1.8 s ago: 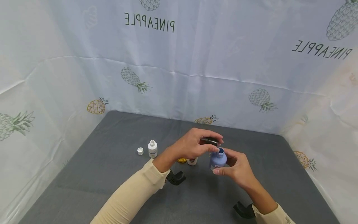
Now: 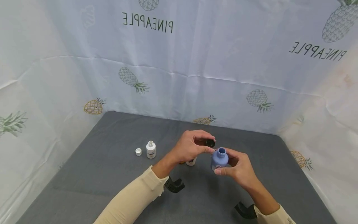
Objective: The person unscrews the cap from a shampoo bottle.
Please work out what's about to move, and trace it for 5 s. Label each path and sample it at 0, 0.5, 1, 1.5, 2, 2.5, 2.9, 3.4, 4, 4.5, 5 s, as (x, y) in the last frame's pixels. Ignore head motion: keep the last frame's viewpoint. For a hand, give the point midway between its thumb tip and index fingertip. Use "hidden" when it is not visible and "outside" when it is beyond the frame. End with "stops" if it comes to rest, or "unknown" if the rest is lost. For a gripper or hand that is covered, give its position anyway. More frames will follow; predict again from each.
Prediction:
blue shampoo bottle: (220, 160) (222, 161) (225, 162) (227, 161) (229, 161) (231, 159) (233, 158) stops
black bottle cap: (210, 144) (211, 146) (214, 148) (215, 149) (216, 149) (217, 151) (219, 152) (220, 154) (221, 157) (221, 159) (221, 162)
left hand: (215, 147) (217, 149) (220, 151) (221, 152) (222, 152) (224, 154) (224, 155) (226, 156) (227, 160) (228, 162) (226, 166)
right hand: (215, 161) (218, 162) (222, 163) (223, 163) (225, 163) (228, 161) (228, 160) (229, 160) stops

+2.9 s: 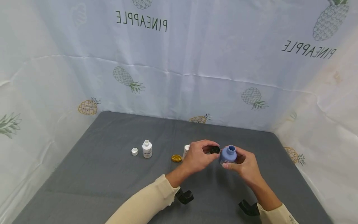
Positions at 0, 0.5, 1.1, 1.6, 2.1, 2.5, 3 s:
black bottle cap: (215, 150) (216, 151) (217, 154) (217, 156) (217, 160) (215, 161) (214, 161)
left hand: (220, 152) (222, 153) (223, 157) (224, 160) (222, 164) (220, 166) (218, 165)

